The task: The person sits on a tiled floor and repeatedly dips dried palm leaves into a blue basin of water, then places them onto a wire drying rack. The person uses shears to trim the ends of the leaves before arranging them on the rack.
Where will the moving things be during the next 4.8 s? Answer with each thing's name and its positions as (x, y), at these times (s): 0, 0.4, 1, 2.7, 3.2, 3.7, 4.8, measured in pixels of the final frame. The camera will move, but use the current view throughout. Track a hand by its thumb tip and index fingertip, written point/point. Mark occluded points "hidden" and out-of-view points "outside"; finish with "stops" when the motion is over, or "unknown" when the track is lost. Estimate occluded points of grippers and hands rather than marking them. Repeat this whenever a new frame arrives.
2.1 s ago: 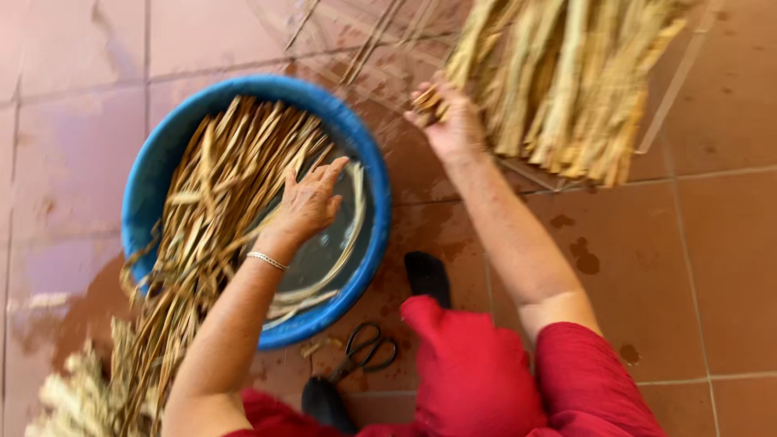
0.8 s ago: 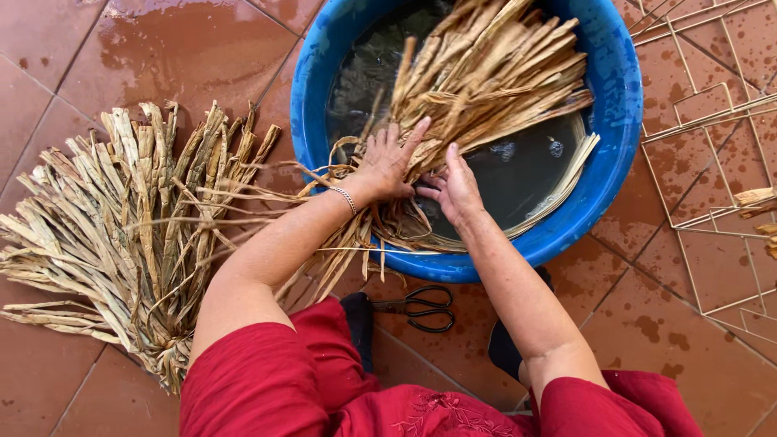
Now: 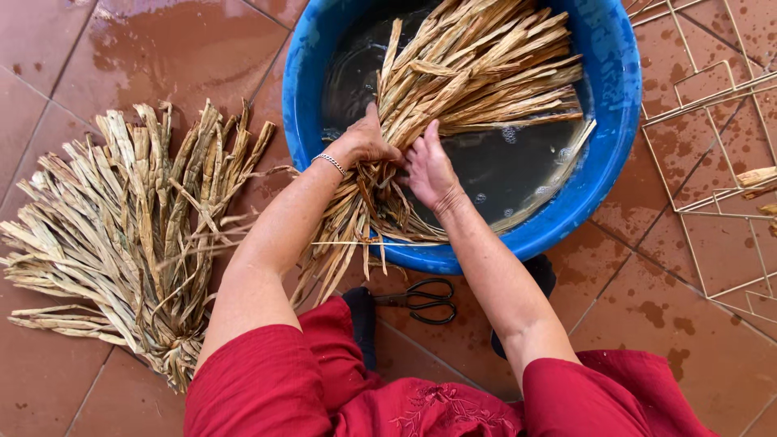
bundle of long brown palm leaves: (425, 103) (399, 92) (370, 79) (402, 104) (183, 223) outside (157, 276)
coil of thin cane strips: (534, 200) (534, 200) (483, 162) (488, 166) (473, 128) (458, 116) (462, 110)
left hand: (402, 162)/(369, 105) (371, 123)/(359, 98) (336, 92)/(323, 57) (376, 135)/(357, 97) unknown
right hand: (439, 120)/(394, 126) (410, 159)/(409, 147) (417, 213)/(418, 196) (394, 143)/(382, 133) (432, 210)/(427, 199) (438, 203)/(439, 193) (450, 199)/(451, 184)

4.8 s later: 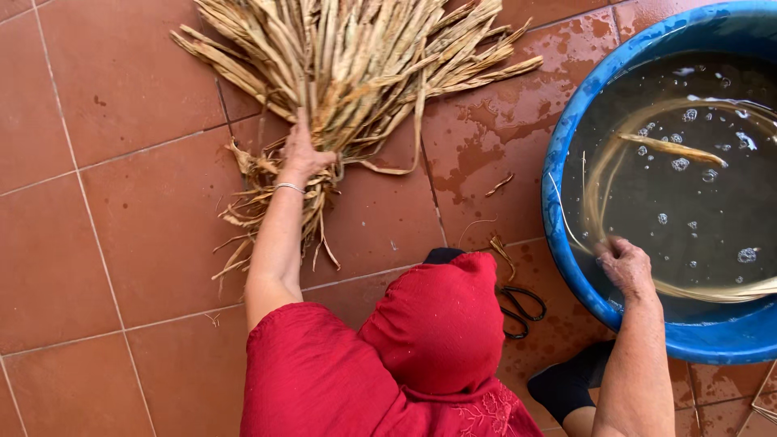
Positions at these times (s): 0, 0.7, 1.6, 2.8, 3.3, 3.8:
bundle of long brown palm leaves: (334, 103) (402, 157) (422, 144) stops
tied bundle of pale palm leaves: (725, 179) (725, 179) outside (716, 75) stops
coil of thin cane strips: (692, 194) (705, 200) (718, 192) (700, 207) (705, 206) (732, 200)
short palm leaf piece: (674, 149) (674, 149) (674, 149) (653, 119) (628, 95) hidden
left hand: (342, 160)/(299, 102) (364, 212)/(360, 137) (468, 65)/(450, 2) (631, 125)/(644, 110) (655, 101)/(652, 92) unknown
right hand: (599, 250)/(607, 238) (596, 248)/(603, 240) (604, 246)/(608, 231) (602, 265)/(597, 251) (620, 262)/(609, 257) (641, 248)/(638, 246)

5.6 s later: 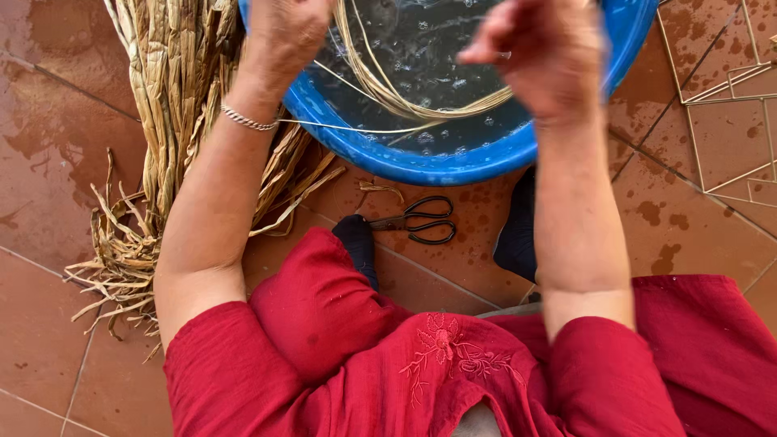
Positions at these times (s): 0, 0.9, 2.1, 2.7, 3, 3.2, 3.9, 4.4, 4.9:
coil of thin cane strips: (425, 49) (425, 49) (425, 49) (425, 49) outside outside outside stops
black shears: (413, 221) (434, 207) (439, 232) (604, 64) (618, 67) (632, 74) (708, 0) (598, 44) (586, 81)
blue plastic basin: (447, 36) (447, 36) (447, 36) (447, 36) (447, 36) (447, 36) (447, 36) (447, 36) outside
right hand: (508, 3)/(477, 10) (418, 222)/(407, 210) (469, 238)/(457, 215) (605, 96)/(604, 71) (616, 83)/(605, 80) (628, 83)/(616, 79) (647, 54)/outside (582, 88)/(618, 42) (572, 120)/(611, 72)

